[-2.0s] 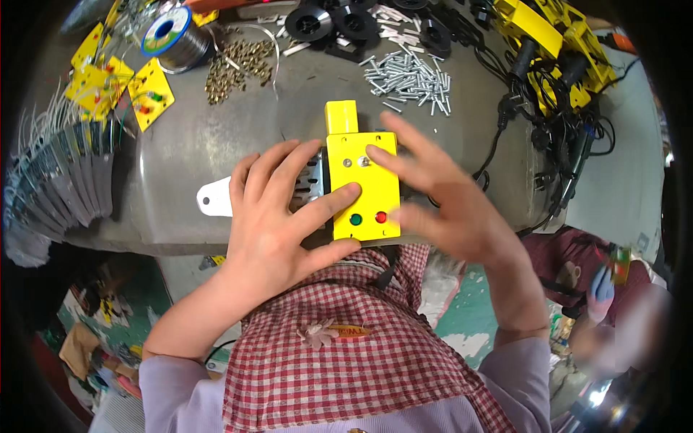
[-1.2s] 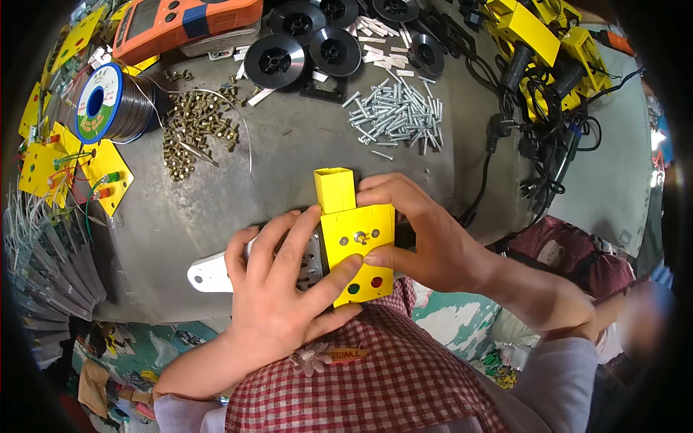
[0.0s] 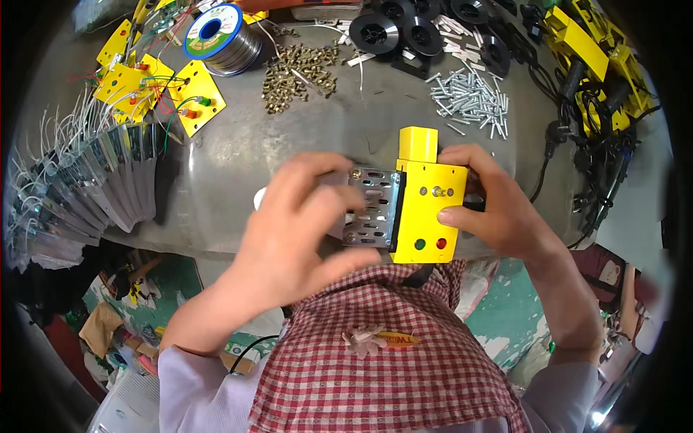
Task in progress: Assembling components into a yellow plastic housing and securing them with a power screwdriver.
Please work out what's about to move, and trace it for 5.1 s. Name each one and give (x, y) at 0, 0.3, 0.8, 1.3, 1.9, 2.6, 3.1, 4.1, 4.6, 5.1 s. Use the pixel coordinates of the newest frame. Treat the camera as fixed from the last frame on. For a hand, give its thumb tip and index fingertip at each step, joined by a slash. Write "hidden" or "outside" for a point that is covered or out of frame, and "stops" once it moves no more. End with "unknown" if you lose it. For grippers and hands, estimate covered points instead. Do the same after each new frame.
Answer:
yellow pipe welder with metal plate and black cord: (424, 212) (417, 208) (426, 211) (431, 219) (431, 219) (431, 219) (432, 202) (441, 204) (446, 201) (450, 201)
dark green electric screwdriver: (609, 182) (609, 182) (610, 183) (634, 246) (600, 275) (599, 290) (600, 209) (587, 172) (576, 163) (615, 174)
small brass screw: hidden hidden hidden hidden hidden (424, 236) (433, 172) (438, 168) stops
left hand: (368, 260)/(357, 197) (396, 261)/(413, 193) (411, 267)/(417, 198) (318, 115)/(307, 104) (397, 260)/(398, 241) (437, 272)/(437, 240) (423, 266)/(436, 212) (415, 268)/(440, 219) stops
right hand: (444, 217)/(445, 165) (432, 214)/(440, 160) (593, 201)/(608, 197) (638, 273)/(650, 204) unknown

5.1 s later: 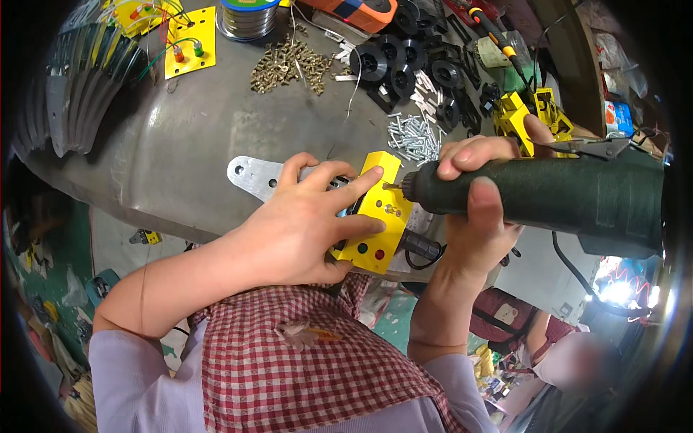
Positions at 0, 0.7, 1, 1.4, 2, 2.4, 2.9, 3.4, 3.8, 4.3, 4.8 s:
yellow pipe welder with metal plate and black cord: (381, 216) (377, 214) (375, 221) (375, 221) (375, 221) (375, 221) (369, 223) (377, 226) stops
dark green electric screwdriver: (536, 195) (566, 264) (544, 247) (525, 256) (527, 275) (518, 302) (505, 324) (499, 333) (504, 339) (527, 315) (523, 312)
small brass screw: hidden hidden hidden (276, 145) (327, 215) (389, 257) (383, 269) stops
left hand: (337, 268)/(372, 231) (342, 260)/(375, 228) (262, 96)/(261, 83) (291, 138)/(289, 130) (356, 226)/(364, 217) (360, 278)/(393, 236) (347, 266)/(380, 247) (353, 271)/(383, 250) (351, 266)/(381, 244) (284, 153)/(293, 140) (255, 100)/(268, 91)
right hand: (481, 183)/(532, 110) (572, 321)/(626, 182) (546, 257)/(572, 186) (554, 283)/(563, 199) (546, 310)/(569, 215) (538, 336)/(568, 258) (485, 355)/(551, 261) (460, 361)/(531, 281) (444, 377)/(535, 280) (502, 352)/(577, 270) (506, 349)/(562, 263)

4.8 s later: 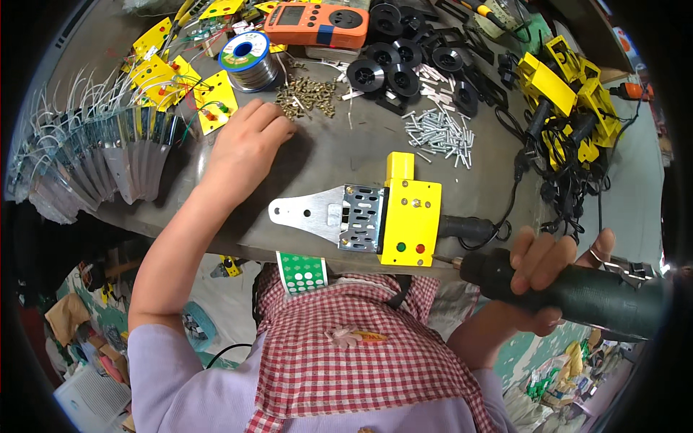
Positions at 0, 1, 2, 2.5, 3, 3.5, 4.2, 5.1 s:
dark green electric screwdriver: (563, 290) (553, 283) (566, 281) (568, 207) (559, 162) (561, 167) (583, 223) (564, 250)
small brass screw: hidden (394, 241) (414, 243) (431, 186) stops
left hand: (281, 137)/(287, 127) (392, 254)/(405, 239) (409, 247)/(420, 232) (390, 268)/(408, 212) (391, 270)/(412, 216) (391, 268)/(409, 213) (282, 136)/(269, 132) (291, 129)/(282, 124)
right hand: (541, 338)/(604, 221) (556, 341)/(614, 217) (581, 330)/(624, 214) (536, 192)/(583, 124) (492, 170)/(531, 92) (497, 193)/(528, 84) (584, 236)/(604, 140) (567, 276)/(592, 168)

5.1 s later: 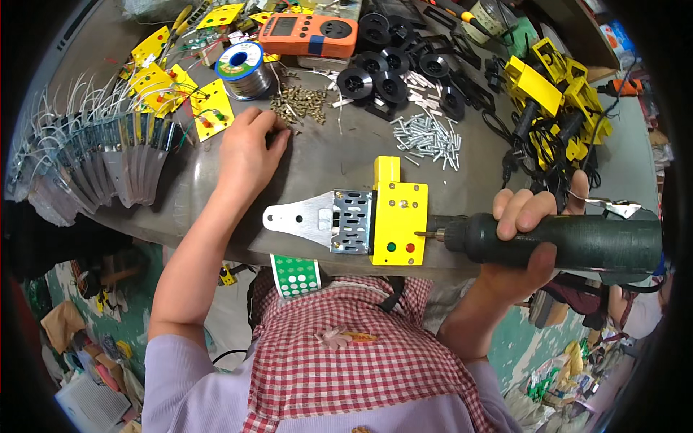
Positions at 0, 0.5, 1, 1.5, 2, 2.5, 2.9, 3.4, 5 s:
dark green electric screwdriver: (552, 241) (552, 247) (542, 255) (533, 269) (534, 289) (530, 310) (530, 312) (515, 340) (562, 218)
small brass screw: hidden hidden (364, 252) (376, 272) (390, 264) stops
left hand: (286, 136)/(277, 131) (294, 134)/(289, 126) (359, 257)/(361, 247) (368, 267)/(378, 265) (384, 283)/(398, 227) (382, 270)/(401, 203) (381, 269)/(405, 206) (382, 271)/(407, 208) (353, 202)/(364, 167)
right hand: (556, 265)/(577, 162) (559, 266)/(578, 174) (563, 274)/(571, 178) (551, 309)/(570, 189) (509, 329)/(565, 204) (448, 358)/(543, 198) (427, 358)/(505, 240) (410, 363)/(479, 266) (462, 117)/(449, 91)

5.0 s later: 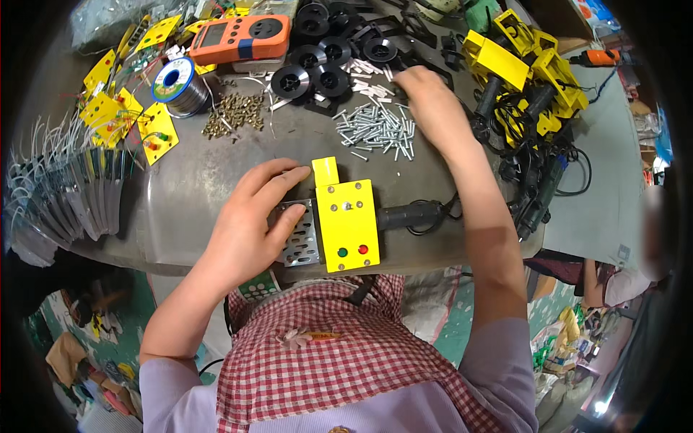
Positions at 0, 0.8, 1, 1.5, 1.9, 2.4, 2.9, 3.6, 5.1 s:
yellow pipe welder with metal plate and black cord: (344, 225) (344, 225) (344, 225) (339, 229) (344, 227) (343, 230) (348, 223) (348, 223) (261, 218)
black round dial knob: hidden (393, 207) (388, 206) (398, 198) (390, 203) (350, 206) (358, 195) (358, 195) (254, 193)
small brass screw: (367, 262) (367, 262) (367, 262) (367, 262) (367, 262) (367, 262) (367, 262) (367, 262) (290, 258)
small brass screw: (341, 266) (341, 266) (341, 266) (341, 266) (341, 266) (341, 266) (341, 266) (341, 266) (263, 266)
green sticker sheet: (259, 286) hidden hidden hidden hidden hidden (257, 284) (243, 273) (255, 283)
left hand: (296, 210)/(302, 173) (341, 241)/(335, 227) (293, 238)/(289, 223) (307, 269)/(293, 209) (302, 252)/(300, 211) (292, 251)/(289, 214) (258, 302)/(259, 292) (250, 289)/(247, 285) (249, 256)/(228, 188)
right hand: (413, 100)/(395, 74) (392, 227)/(396, 183) (395, 222)/(397, 183) (396, 218)/(410, 179) (396, 226)/(405, 183) (370, 215)/(343, 204) (293, 312)/(273, 301) (260, 291)/(255, 285) (419, 89)/(390, 24)

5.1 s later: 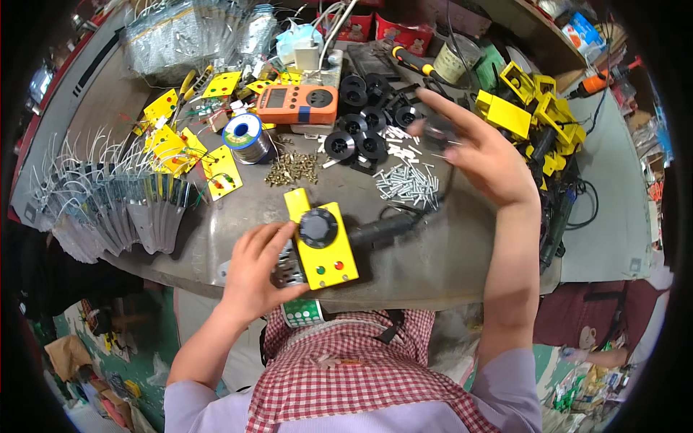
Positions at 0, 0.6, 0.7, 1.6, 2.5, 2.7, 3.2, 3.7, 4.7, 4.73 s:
yellow pipe welder with metal plate and black cord: (323, 247) (297, 221) (295, 220) (301, 221) (301, 223) (301, 221) (278, 218) (221, 347) (201, 312) (198, 310)
black round dial knob: (318, 227) (284, 204) (283, 201) (285, 196) (286, 201) (285, 199) (278, 198) hidden hidden hidden
small brass screw: (345, 277) (321, 236) (320, 232) (322, 228) (323, 231) (324, 231) (322, 228) hidden hidden hidden
small brass screw: (322, 284) (303, 251) (302, 246) (305, 243) (305, 245) (306, 246) (306, 244) hidden hidden hidden
left hand: (299, 285)/(290, 224) (292, 270)/(263, 213) (292, 265)/(262, 209) (286, 207)/(268, 184) (275, 214)/(283, 187) (277, 211)/(278, 186) (222, 171)/(231, 158) (183, 293)/(145, 206) (186, 304)/(193, 306) (184, 306)/(189, 307)
right hand: (442, 151)/(420, 100) (339, 87)/(322, 75) (329, 86)/(311, 76) (325, 95)/(314, 84) (320, 96)/(313, 89) (319, 98)/(311, 90) (363, 60)/(342, 34) outside (228, 261)/(211, 261) (227, 262)/(211, 262)

